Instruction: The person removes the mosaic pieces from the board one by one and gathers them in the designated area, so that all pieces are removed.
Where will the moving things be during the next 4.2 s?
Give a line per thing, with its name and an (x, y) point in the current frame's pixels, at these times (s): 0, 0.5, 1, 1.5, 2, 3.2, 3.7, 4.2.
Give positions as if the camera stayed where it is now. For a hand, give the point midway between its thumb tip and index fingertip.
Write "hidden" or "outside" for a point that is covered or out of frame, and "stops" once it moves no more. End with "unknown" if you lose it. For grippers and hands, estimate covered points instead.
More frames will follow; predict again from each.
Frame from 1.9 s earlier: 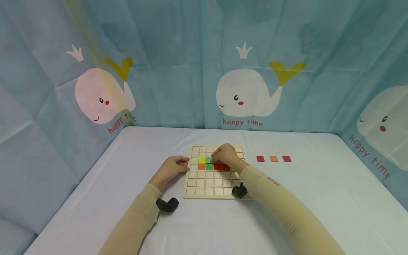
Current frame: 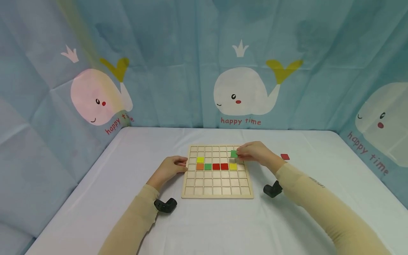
green square tile: (234, 154) (246, 153) (257, 155) (270, 155) (280, 154) (297, 155) stops
right hand: (233, 151) (245, 150) (256, 151) (269, 151) (281, 150) (297, 152) (299, 153) (293, 148)

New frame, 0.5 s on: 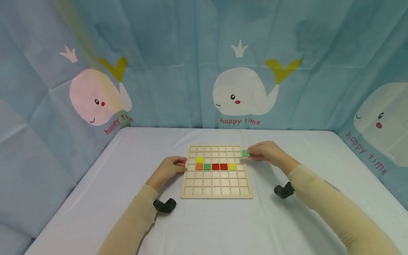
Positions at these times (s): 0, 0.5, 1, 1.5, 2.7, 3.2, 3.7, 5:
green square tile: (245, 153) (256, 155) (269, 155) (279, 154) (296, 155) stops
right hand: (245, 150) (255, 151) (268, 151) (280, 150) (296, 152) (298, 153) (292, 148) (237, 148)

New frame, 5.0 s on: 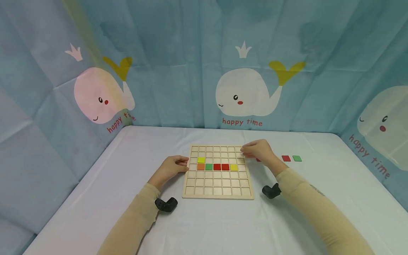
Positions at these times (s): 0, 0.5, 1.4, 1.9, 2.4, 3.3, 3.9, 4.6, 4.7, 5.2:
yellow square tile: (201, 160) (201, 160) (201, 160) (201, 160) (201, 160) (201, 159) (209, 155) (239, 150) (246, 151) (265, 152)
right hand: (239, 149) (226, 150) (208, 154) (202, 158) unknown

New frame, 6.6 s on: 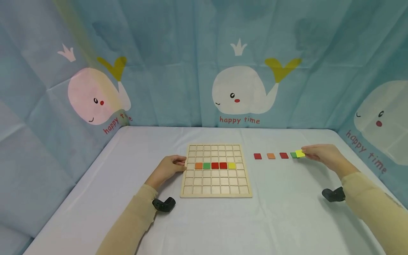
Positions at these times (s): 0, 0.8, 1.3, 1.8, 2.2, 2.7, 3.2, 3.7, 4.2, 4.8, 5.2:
right hand: (301, 149) (308, 152) (308, 152) (296, 144) (267, 146) (242, 151) (233, 156) (230, 161) (230, 163) stops

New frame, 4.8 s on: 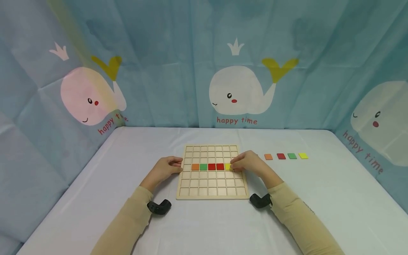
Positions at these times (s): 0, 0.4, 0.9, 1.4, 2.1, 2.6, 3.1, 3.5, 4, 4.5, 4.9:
yellow square tile: (228, 166) (228, 166) (228, 166) (228, 166) (230, 164) (244, 166) (258, 166) stops
right hand: (227, 166) (226, 167) (227, 165) (227, 165) (229, 162) (243, 163) (256, 164) stops

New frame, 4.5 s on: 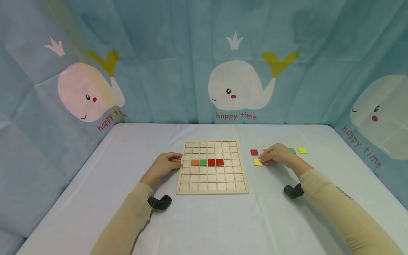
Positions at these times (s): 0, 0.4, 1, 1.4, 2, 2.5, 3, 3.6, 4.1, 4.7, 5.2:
red square tile: (219, 162) (219, 162) (219, 162) (219, 162) (219, 162) (219, 162) (219, 162) (220, 162) (220, 162) (221, 162) (234, 160)
right hand: (256, 161) (256, 161) (255, 161) (255, 160) (234, 156) (226, 158) (219, 160) (218, 162) (218, 160) (219, 159) (233, 157)

